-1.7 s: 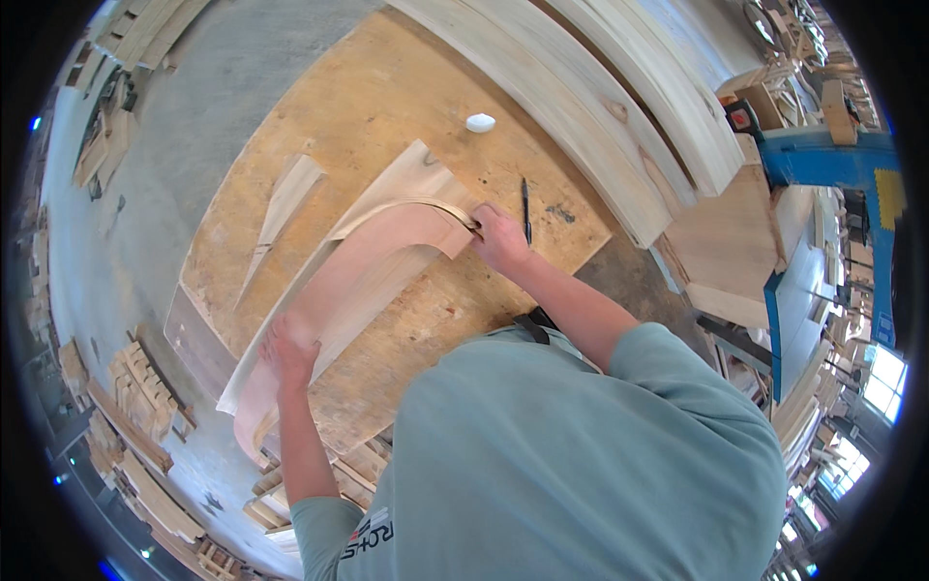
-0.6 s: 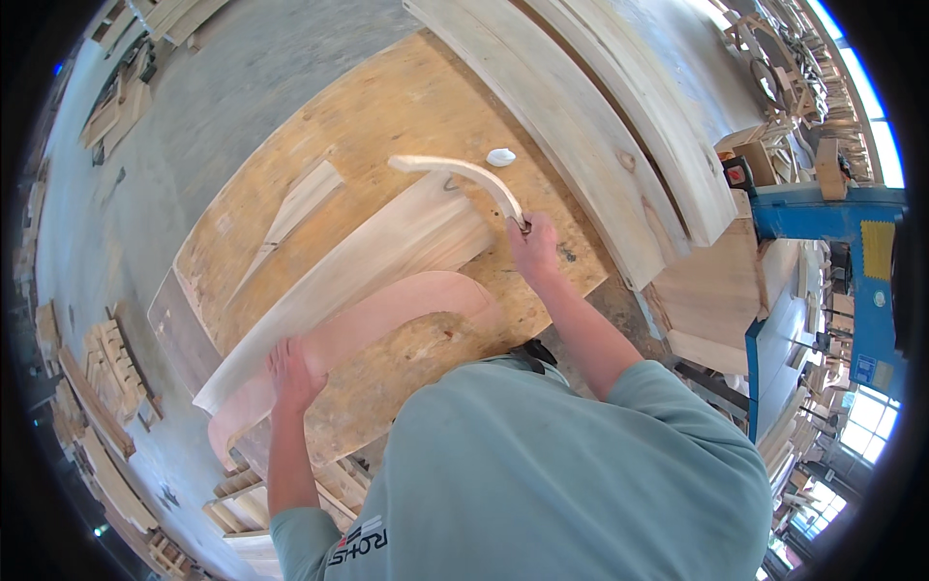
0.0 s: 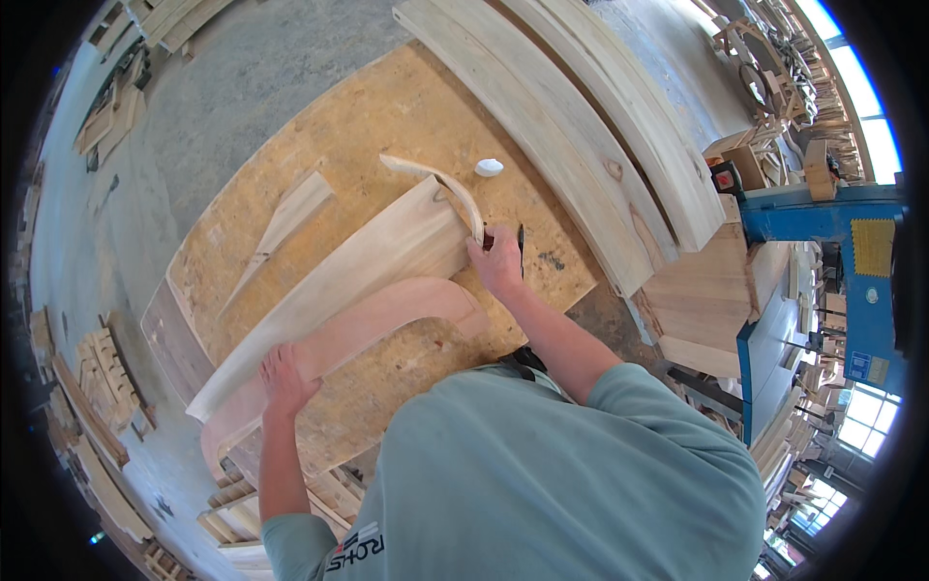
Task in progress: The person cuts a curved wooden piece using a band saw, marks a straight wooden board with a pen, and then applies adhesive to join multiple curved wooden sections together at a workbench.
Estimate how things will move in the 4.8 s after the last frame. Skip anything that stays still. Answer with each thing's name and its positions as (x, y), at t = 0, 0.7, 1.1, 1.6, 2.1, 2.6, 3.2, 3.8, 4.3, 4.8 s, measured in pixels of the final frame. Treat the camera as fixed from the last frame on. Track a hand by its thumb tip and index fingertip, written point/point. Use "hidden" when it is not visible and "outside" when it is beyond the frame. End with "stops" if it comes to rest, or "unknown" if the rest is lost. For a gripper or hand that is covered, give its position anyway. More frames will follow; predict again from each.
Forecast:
curved wooden strip: (447, 180) (424, 222) (420, 236) (418, 236) (418, 227) (424, 220) (424, 222) (414, 234) (403, 247) (404, 255)
long pink curved template: (341, 331) (329, 322) (328, 329) (319, 331) (313, 346) stops
left hand: (315, 382)/(289, 345) (309, 373)/(278, 337) (314, 366)/(283, 335) (316, 324)/(307, 316) (361, 268)/(356, 254) (360, 258)/(354, 245) (368, 263)/(363, 253) (359, 281)/(354, 276) (355, 296)/(345, 289) (354, 303)/(340, 295)
right hand: (471, 241)/(485, 238) (482, 240)/(490, 235) (476, 253)/(483, 243) (474, 250)/(482, 245) (472, 251)/(481, 243) (474, 249)/(480, 236) (478, 245)/(485, 233) (472, 252)/(470, 234) (472, 261)/(469, 241) (474, 272)/(461, 246)

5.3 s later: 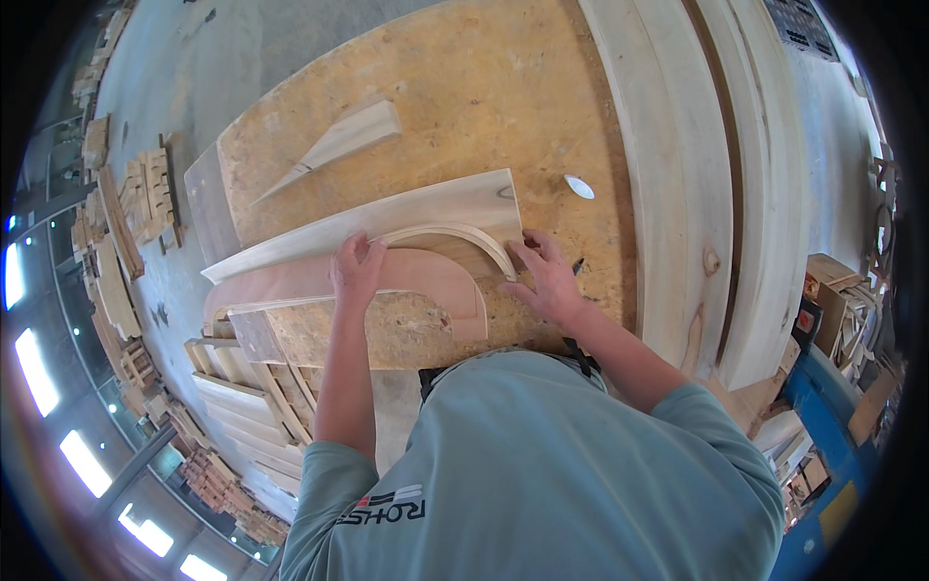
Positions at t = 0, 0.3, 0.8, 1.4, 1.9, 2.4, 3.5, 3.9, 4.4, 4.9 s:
curved wooden strip: (451, 229) (449, 233) (453, 232) (452, 219) (458, 218) (428, 228) (365, 342) (395, 360) (393, 385) (383, 385)
dark marker pen: (576, 269) (576, 269) (576, 269) (576, 269) (565, 284) (555, 297) (473, 379) (460, 416) (401, 383) (382, 379)
left hand: (381, 241)/(364, 233) (383, 243)/(371, 242) (380, 237)/(370, 242) (384, 216)/(393, 217) (434, 208)/(441, 212) (417, 229)/(428, 216) (352, 335)/(357, 322) (388, 361)/(400, 344) (389, 390)/(403, 377) (379, 392)/(391, 377)
right hand: (506, 288)/(513, 245) (506, 290)/(509, 255) (517, 286)/(509, 256) (518, 277)/(508, 251) (527, 292)/(524, 263) (569, 294)/(561, 286) (461, 367)/(478, 361) (451, 400)/(452, 391) (385, 368)/(388, 351) (368, 362)/(373, 344)

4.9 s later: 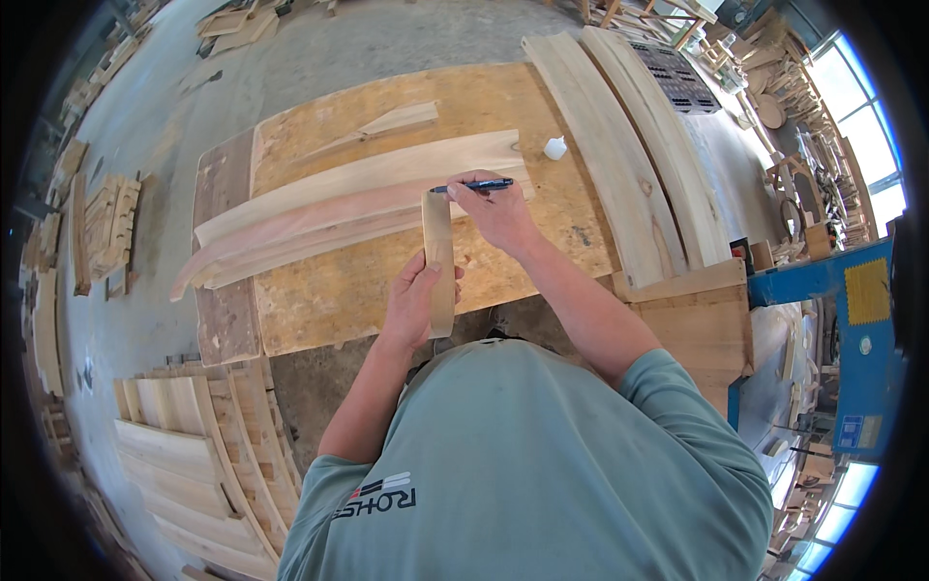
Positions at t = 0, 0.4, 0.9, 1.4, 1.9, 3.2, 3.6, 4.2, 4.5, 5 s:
curved wooden strip: (438, 261) (430, 263) (421, 255) (418, 254) (413, 252) (647, 380) (693, 470) (739, 470) (746, 453) (748, 436)
dark marker pen: (473, 186) (466, 194) (469, 227) (473, 258) (487, 300) (529, 255) stops
left hand: (435, 266)/(448, 252) (415, 255)/(436, 252) (403, 236)/(431, 240) (400, 223)/(427, 227) (389, 218)/(415, 220) (650, 350)/(653, 363) (687, 471)/(683, 471) (729, 470)/(726, 470) (739, 453)/(736, 453) (740, 440)/(737, 440)
right hand: (454, 187)/(451, 188) (445, 199)/(445, 199) (448, 234)/(446, 235) (452, 265)/(448, 263) (476, 305)/(472, 301) (626, 421)/(622, 409) (669, 489)/(667, 480) (732, 486)/(727, 480) (748, 458)/(742, 456) (749, 440)/(742, 440)

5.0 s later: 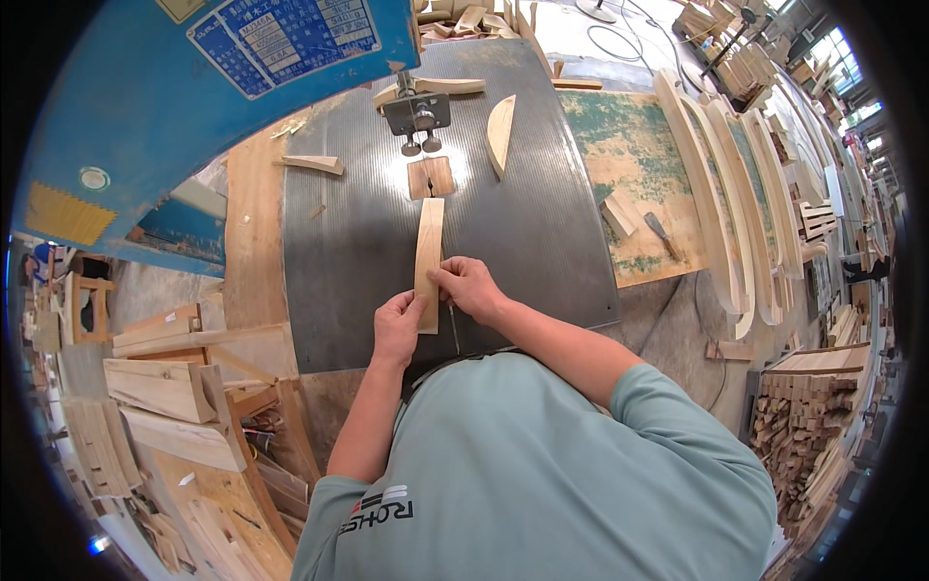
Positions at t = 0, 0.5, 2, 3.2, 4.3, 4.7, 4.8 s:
curved wooden strip: (428, 263) (431, 252) (429, 243) (431, 244) (429, 227) stops
left hand: (424, 295)/(429, 292) (426, 285)/(430, 287) (424, 274)/(431, 275) (427, 274)/(432, 277) (426, 254)/(429, 255) (422, 270)/(421, 262) (421, 267)/(421, 259)
right hand: (430, 270)/(432, 277) (432, 258)/(433, 267) (431, 249)/(433, 258) (433, 250)/(434, 257) (436, 273)/(440, 277) stops

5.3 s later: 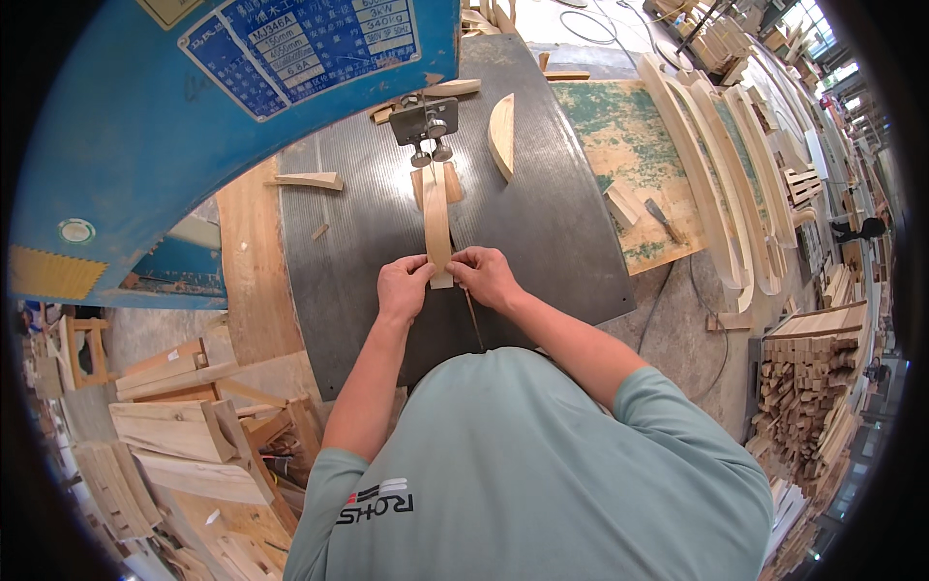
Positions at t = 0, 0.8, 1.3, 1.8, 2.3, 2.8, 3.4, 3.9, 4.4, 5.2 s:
curved wooden strip: (436, 221) (432, 212) (430, 206) (427, 197) (424, 193) (420, 191) (323, 499) outside (232, 567) (222, 577)
left hand: (432, 265)/(430, 257) (427, 239)/(426, 234) (426, 230)/(423, 227) (424, 217)/(418, 216) (422, 207)/(417, 207) (412, 199)/(408, 198) (393, 453)/(385, 451) (376, 552)/(373, 554) outside (256, 562)/(249, 563)
right hand: (448, 265)/(450, 265) (443, 238)/(445, 240) (444, 235)/(451, 238) (440, 223)/(448, 227) (439, 215)/(446, 219) (460, 287)/(464, 289) (403, 449)/(382, 418) (352, 541)/(352, 534) (243, 533)/(246, 527) (256, 539)/(245, 529)

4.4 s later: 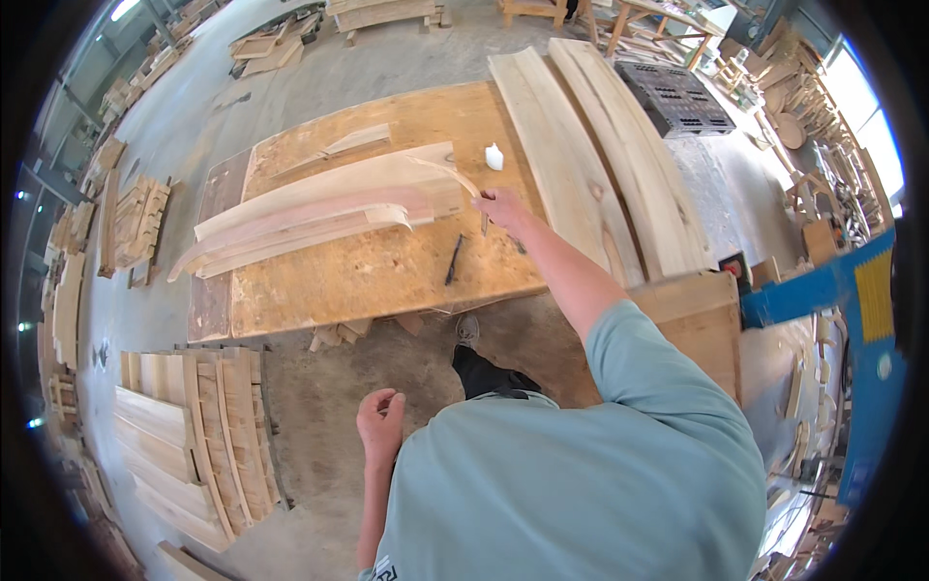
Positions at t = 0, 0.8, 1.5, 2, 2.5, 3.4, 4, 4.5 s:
curved wooden strip: (453, 173) (420, 165) (429, 170) stops
long pink curved template: (308, 212) (308, 212) (308, 212) (308, 212) (326, 222) (332, 193) (313, 207) (365, 190)
left hand: (398, 398)/(392, 395) (384, 183)/(380, 169) (385, 189)/(380, 176) (366, 196)/(360, 175) (276, 257)/(285, 222) (290, 225)/(292, 194) (298, 227)/(298, 206) (301, 223)/(303, 197)
right hand: (471, 202)/(473, 207) (450, 214)/(463, 201) (457, 222)/(469, 214) (462, 230)/(474, 231) (425, 231)/(428, 248) (450, 202)/(469, 193) (478, 219)/(482, 207) (472, 221)/(475, 207)

